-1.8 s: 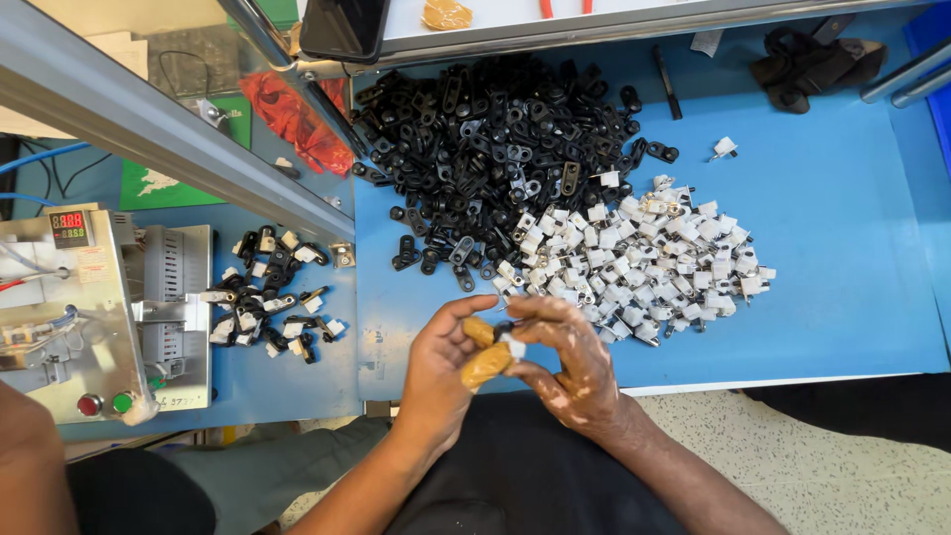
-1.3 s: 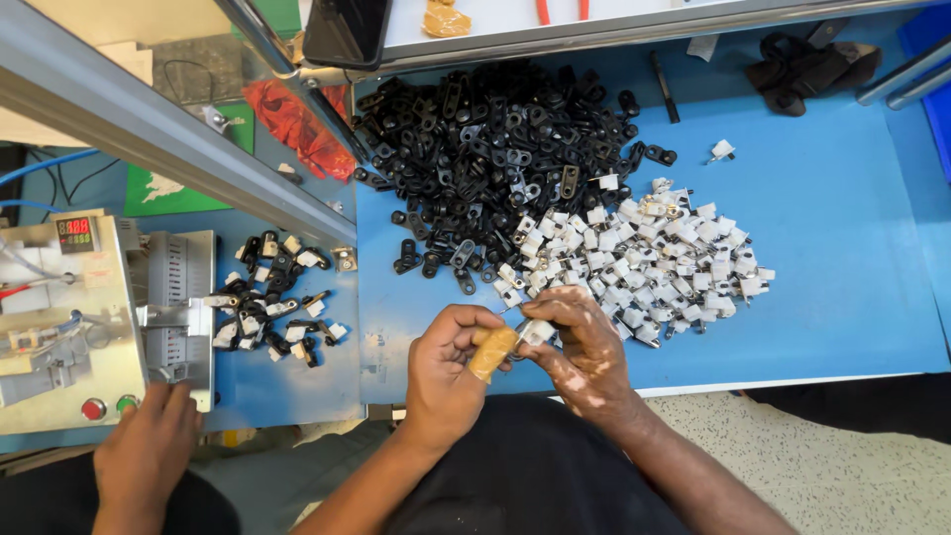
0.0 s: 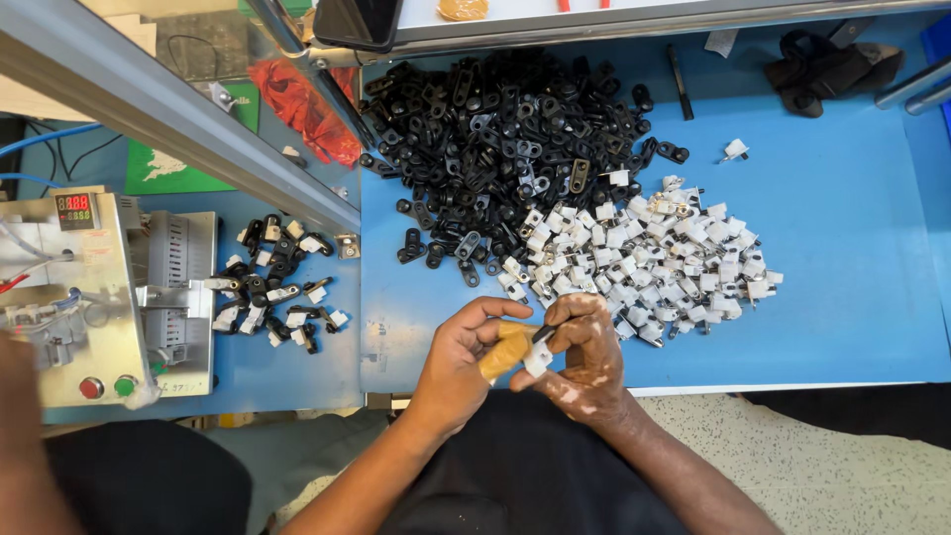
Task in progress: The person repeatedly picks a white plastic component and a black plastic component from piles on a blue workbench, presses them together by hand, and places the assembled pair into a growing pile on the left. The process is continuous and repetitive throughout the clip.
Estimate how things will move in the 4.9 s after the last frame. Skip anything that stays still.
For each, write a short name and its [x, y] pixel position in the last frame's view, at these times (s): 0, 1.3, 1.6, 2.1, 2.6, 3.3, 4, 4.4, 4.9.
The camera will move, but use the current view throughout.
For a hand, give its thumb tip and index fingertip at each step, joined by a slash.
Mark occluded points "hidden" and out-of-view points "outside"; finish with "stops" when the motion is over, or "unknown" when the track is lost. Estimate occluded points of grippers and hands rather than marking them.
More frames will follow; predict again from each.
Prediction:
white plastic component: [538, 360] [336, 299] [336, 299] [336, 299] [336, 299] [336, 299] hidden hidden hidden
black plastic component: [541, 336] [346, 294] stops
white plastic component: hidden [537, 316] [520, 301] [522, 323] [511, 322] [524, 322] [550, 318] [536, 348] [541, 363]
black plastic component: hidden [443, 282] [469, 295] [503, 329] [513, 343] [507, 331] [521, 310] [540, 320] [553, 334]
left hand: [527, 346]/[529, 312] [445, 300]/[438, 272] [464, 317]/[454, 278] [484, 325]/[500, 305] [492, 342]/[496, 311] [491, 334]/[488, 306] [497, 332]/[492, 300] [508, 346]/[515, 300] [529, 336]/[537, 311]
right hand: [510, 387]/[555, 349] [530, 328]/[532, 311] [529, 310]/[520, 294] [519, 334]/[527, 311] [524, 329]/[516, 306] [515, 344]/[524, 315] [521, 328]/[529, 306] [516, 366]/[545, 336] [517, 385]/[552, 341]

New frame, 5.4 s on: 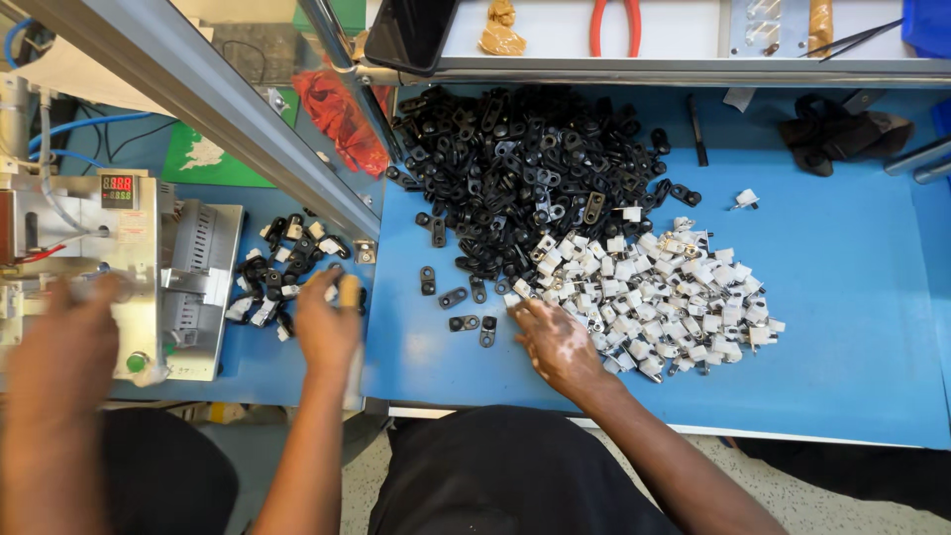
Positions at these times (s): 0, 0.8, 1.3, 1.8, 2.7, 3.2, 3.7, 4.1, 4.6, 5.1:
white plastic component: [459, 336] [360, 274] stops
black plastic component: [461, 313] [360, 262] stops
white plastic component: [513, 300] [509, 315] [515, 329] [513, 329] [523, 340] [530, 333] [504, 374] [492, 349] hidden hidden
black plastic component: [452, 297] [487, 334] [492, 343] [513, 349] [511, 343] [503, 324] [517, 347] [483, 329] hidden hidden
left hand: [351, 284]/[340, 267] [491, 354]/[473, 327] [479, 334]/[494, 330] [496, 351]/[499, 323] [499, 352]/[495, 325] [480, 342]/[481, 316] [502, 353]/[496, 330] [479, 340]/[485, 326] [451, 330]/[449, 307] [457, 341]/[467, 312]
right hand: [527, 340]/[518, 312] [506, 334]/[505, 306] [518, 341]/[518, 320] [521, 340]/[517, 317] [516, 361]/[528, 327] [507, 348]/[515, 323] [483, 395]/[520, 360] [481, 375]/[506, 321] [525, 334]/[514, 310] [516, 352]/[518, 335]

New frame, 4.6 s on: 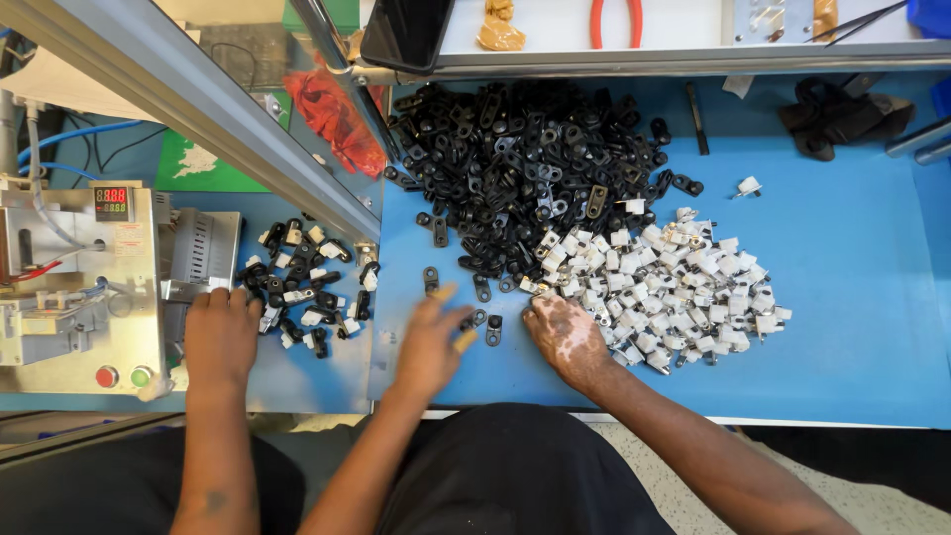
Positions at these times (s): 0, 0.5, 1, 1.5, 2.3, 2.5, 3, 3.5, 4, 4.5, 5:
white plastic component: hidden [551, 340] [554, 353] [531, 358] [545, 357] [554, 355] [565, 350] [534, 376] [538, 393] [382, 306] hidden
black plastic component: [473, 320] [486, 322] [495, 344] [504, 360] [533, 346] [533, 360] [542, 353] [528, 351] [543, 369] [370, 286] hidden
black plastic component: [431, 279] [431, 279] [431, 279] [431, 279] [431, 279] [431, 279] [431, 279] [431, 279] [431, 279] [431, 279] [470, 306]
left hand: [470, 334]/[467, 311] [479, 346]/[486, 316] [481, 333]/[496, 323] [501, 345]/[516, 354] [532, 353]/[531, 328] [520, 350]/[522, 332] [525, 347]/[518, 326] [510, 342]/[521, 317] [529, 367]/[536, 343] [371, 306]/[365, 290] [424, 299]/[436, 275]
right hand: [545, 335]/[531, 311] [541, 355]/[540, 337] [550, 359]/[548, 340] [540, 362]/[533, 347] [533, 374]/[549, 344] [548, 371]/[565, 343] [536, 363]/[542, 349] [532, 381]/[542, 356] [518, 410]/[556, 378] [553, 346]/[546, 314] [529, 384]/[535, 382]

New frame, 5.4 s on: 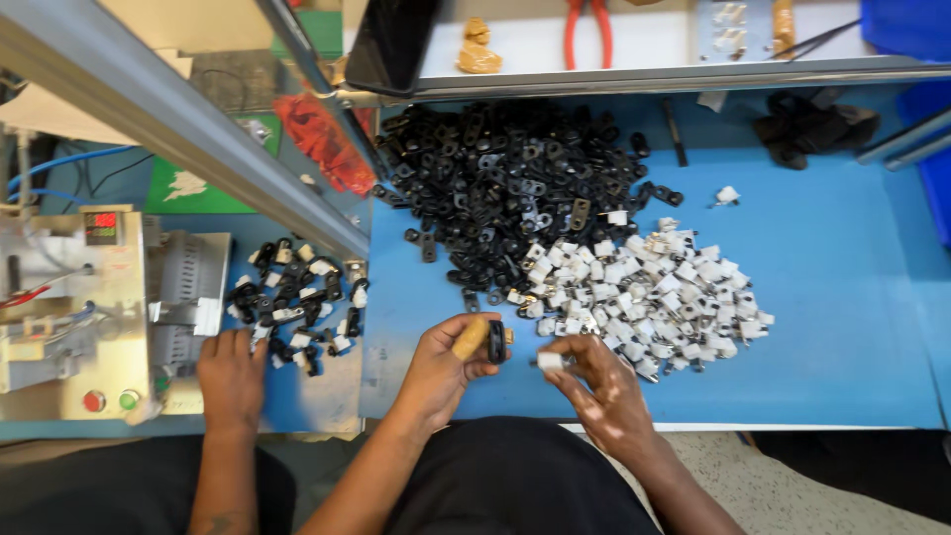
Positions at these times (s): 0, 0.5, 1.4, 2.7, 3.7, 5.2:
white plastic component: [550, 360] [532, 365] [534, 368] [527, 383] [527, 370] hidden
black plastic component: [495, 342] [513, 372] [524, 378] [521, 363] [528, 343] hidden
left hand: [477, 324]/[497, 323] [498, 345]/[512, 360] [515, 366]/[511, 342] [519, 354]/[513, 321] [510, 376]/[515, 340] [500, 331]/[513, 344]
right hand: [552, 372]/[550, 354] [539, 372]/[535, 356] [526, 387]/[542, 358] [527, 395]/[537, 367] [507, 386]/[533, 356] [536, 352]/[534, 338]

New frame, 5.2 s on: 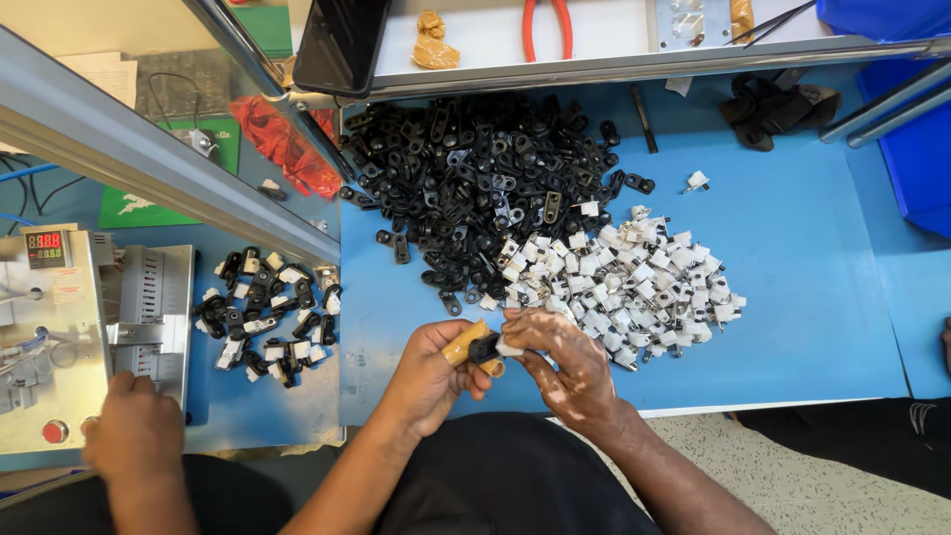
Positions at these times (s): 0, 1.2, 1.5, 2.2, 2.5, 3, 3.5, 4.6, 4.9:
white plastic component: [508, 345] [504, 357] [508, 365] [521, 373] [492, 366] [482, 416] [489, 421] hidden hidden
black plastic component: [483, 349] [493, 366] [491, 373] [498, 373] [467, 350] [489, 384] [484, 398] hidden hidden
black plastic component: hidden hidden hidden hidden hidden hidden hidden [425, 297] [417, 332]
left hand: [475, 335]/[489, 347] [486, 362]/[484, 351] [487, 366]/[485, 347] [485, 363]/[471, 335] [466, 373]/[450, 327] [477, 389]/[462, 366] [452, 380]/[462, 360] [433, 301]/[419, 290] [420, 330]/[421, 308]
right hand: [512, 355]/[508, 342] [494, 387]/[509, 348] [485, 390]/[498, 360] [493, 376]/[505, 362] [478, 387]/[485, 356] [457, 437]/[495, 396] [465, 448]/[502, 401] [513, 282]/[504, 269] [506, 290]/[512, 275]

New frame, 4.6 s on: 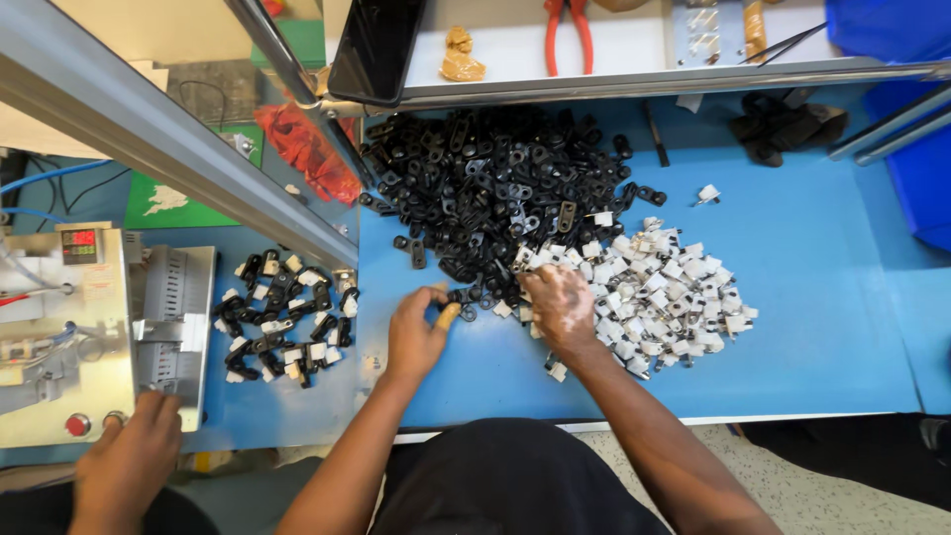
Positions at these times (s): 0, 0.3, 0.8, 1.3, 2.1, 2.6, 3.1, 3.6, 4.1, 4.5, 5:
white plastic component: hidden hidden hidden hidden hidden [510, 337] [520, 348] [522, 341] [519, 350] [532, 362] [604, 443]
black plastic component: [450, 299] [440, 333] [464, 340] [459, 342] [474, 348] [493, 352] [492, 354] [508, 345] [507, 359] [513, 368] [579, 438]
left hand: [458, 303]/[444, 292] [444, 331]/[444, 309] [455, 330]/[465, 320] [450, 335]/[460, 323] [462, 340]/[473, 328] [483, 340]/[496, 332] [484, 340]/[500, 358] [504, 362]/[505, 330] [498, 351]/[492, 326] [494, 366]/[488, 351] [565, 432]/[546, 396]
right hand: [535, 287]/[526, 274] [528, 294]/[533, 279] [511, 302]/[519, 287] [515, 300]/[520, 278] [550, 320]/[526, 311] [513, 352]/[515, 327] [522, 360]/[521, 338] [520, 354]/[523, 336] [519, 364]/[527, 334] [526, 379]/[531, 346] [575, 435]/[588, 432]

